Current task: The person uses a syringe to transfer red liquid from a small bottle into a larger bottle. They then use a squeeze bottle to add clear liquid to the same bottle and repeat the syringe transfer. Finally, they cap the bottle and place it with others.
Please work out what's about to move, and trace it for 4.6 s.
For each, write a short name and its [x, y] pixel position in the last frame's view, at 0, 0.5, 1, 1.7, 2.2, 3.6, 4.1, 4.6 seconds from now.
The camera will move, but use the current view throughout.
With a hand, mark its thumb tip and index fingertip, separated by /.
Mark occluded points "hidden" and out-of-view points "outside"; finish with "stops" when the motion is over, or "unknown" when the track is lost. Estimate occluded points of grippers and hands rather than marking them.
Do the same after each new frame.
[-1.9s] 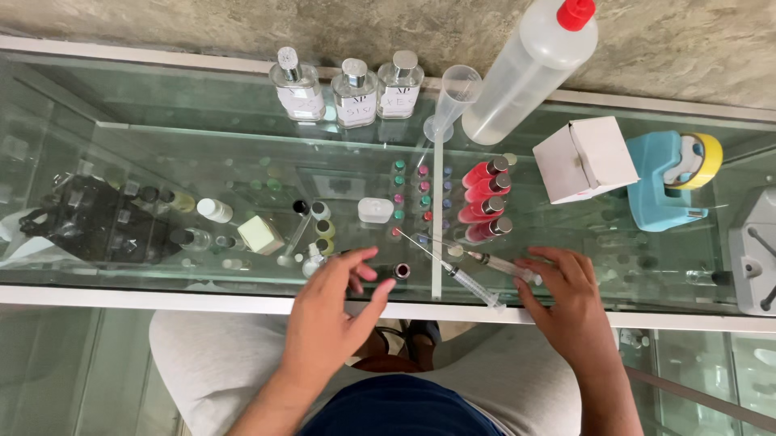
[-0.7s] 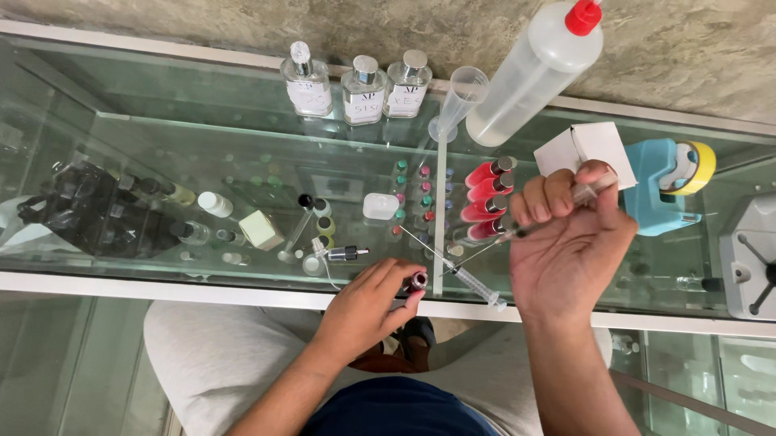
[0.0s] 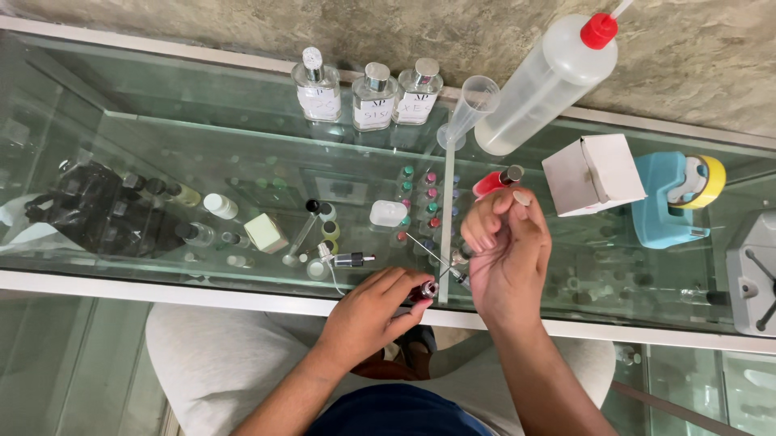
clear plastic syringe with needle: [491, 233] [487, 228] [491, 227] [500, 235] [679, 229] [551, 172] [474, 166] [446, 165]
small open vial of red liquid: [426, 291] [425, 289] [426, 290] [426, 290] [460, 269] hidden hidden hidden
left hand: [429, 306]/[428, 281] [428, 303]/[430, 280] [427, 303]/[430, 280] [428, 305]/[429, 280] [467, 287]/[469, 261] [385, 224]/[391, 198] [378, 229]/[381, 202] [375, 230]/[380, 204]
right hand: [513, 204]/[499, 217] [508, 199]/[490, 215] [515, 200]/[496, 215] [530, 202]/[505, 215] [770, 222]/[743, 217] [596, 153]/[545, 171] [511, 143]/[478, 164] [456, 139]/[441, 154]

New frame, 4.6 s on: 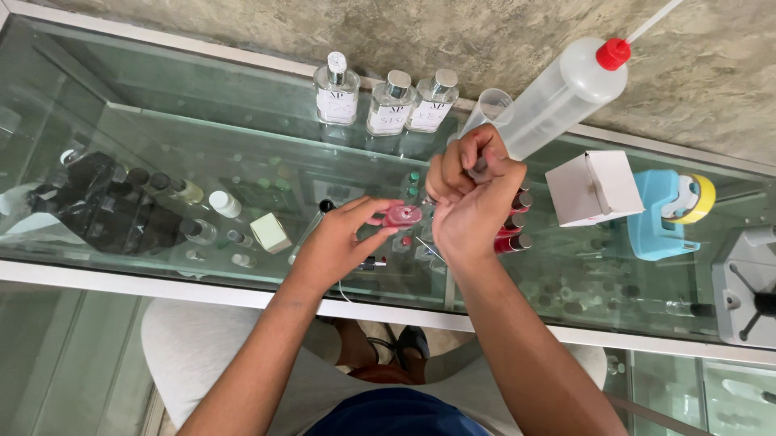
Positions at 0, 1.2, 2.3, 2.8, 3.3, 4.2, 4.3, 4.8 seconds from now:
clear plastic syringe with needle: [475, 173] [449, 170] [462, 165] [451, 170] [462, 174] [455, 180] [454, 180] [433, 191]
right hand: [488, 149]/[471, 163] [462, 154]/[433, 150] [496, 137]/[438, 189] [512, 144]/[435, 202] [504, 137]/[451, 191] [462, 161]/[456, 160] [460, 166]/[456, 158] [449, 184]/[421, 165]

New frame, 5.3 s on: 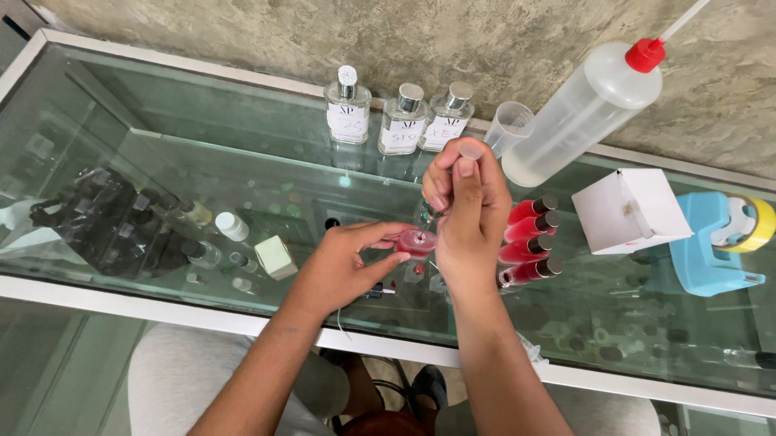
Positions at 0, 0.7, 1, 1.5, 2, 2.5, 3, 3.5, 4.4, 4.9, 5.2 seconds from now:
clear plastic syringe with needle: [451, 182] [448, 170] [456, 167] [459, 152] [461, 153] [481, 148] [479, 154] [474, 163] [444, 188] [450, 180] [453, 168]
right hand: [468, 158]/[442, 168] [470, 144]/[434, 125] [486, 136]/[447, 113] [493, 101]/[450, 170] [496, 88]/[453, 170] [535, 78]/[476, 165] [504, 101]/[478, 156] [483, 126]/[475, 151] [456, 161]/[430, 162] [464, 148]/[444, 159] [470, 141]/[444, 136]

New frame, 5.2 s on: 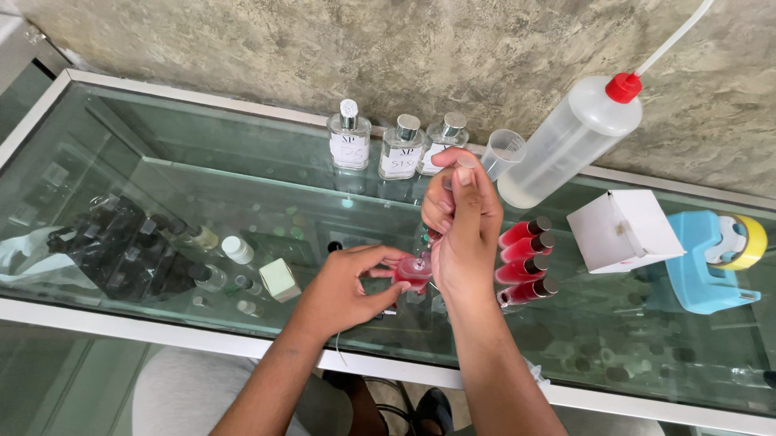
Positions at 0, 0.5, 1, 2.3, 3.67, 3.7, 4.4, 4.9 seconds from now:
clear plastic syringe with needle: [447, 194] [451, 191] [463, 193] [481, 196] [471, 211] [471, 211] [444, 215] [446, 202]
right hand: [463, 169]/[438, 165] [472, 163]/[439, 153] [498, 162]/[442, 181] [536, 154]/[477, 223] [480, 193]/[477, 204] [479, 193]/[476, 204] [456, 190]/[437, 200] [464, 176]/[439, 184]

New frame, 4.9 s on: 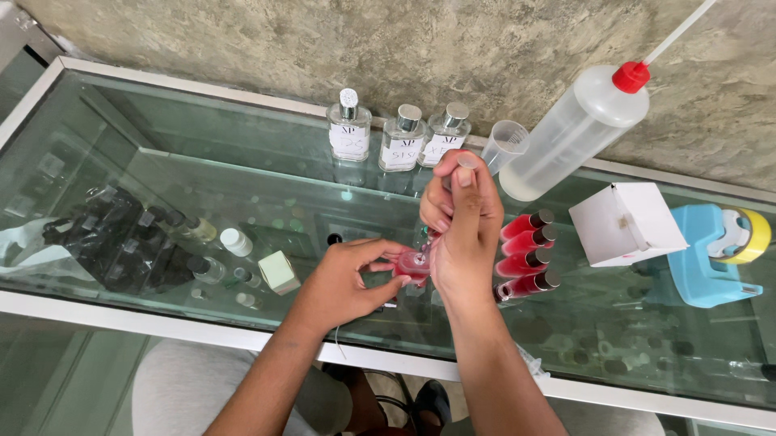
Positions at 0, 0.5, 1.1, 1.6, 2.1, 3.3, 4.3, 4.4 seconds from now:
clear plastic syringe with needle: [449, 194] [456, 191] [477, 199] [466, 191] [486, 197] [469, 212] [448, 209] [451, 207]
right hand: [467, 167]/[441, 175] [485, 165]/[449, 152] [519, 173]/[459, 226] [504, 157]/[449, 228] [529, 161]/[471, 229] [481, 197]/[473, 203] [458, 188]/[439, 194] [461, 184]/[441, 192]

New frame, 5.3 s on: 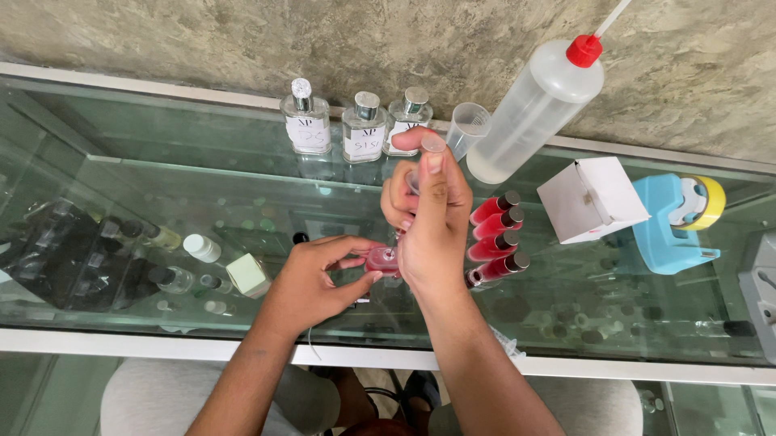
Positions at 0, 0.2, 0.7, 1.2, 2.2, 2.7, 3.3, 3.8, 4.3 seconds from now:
clear plastic syringe with needle: [416, 183] [422, 184] [434, 184] [431, 180] [442, 181] [438, 185] [432, 191] [420, 198] [401, 205]
right hand: [438, 151]/[396, 146] [452, 154]/[400, 163] [472, 152]/[416, 216] [475, 146]/[412, 219] [469, 147]/[430, 218] [455, 156]/[434, 213] [440, 168]/[434, 195] [439, 184]/[410, 186] [408, 188]/[386, 196]

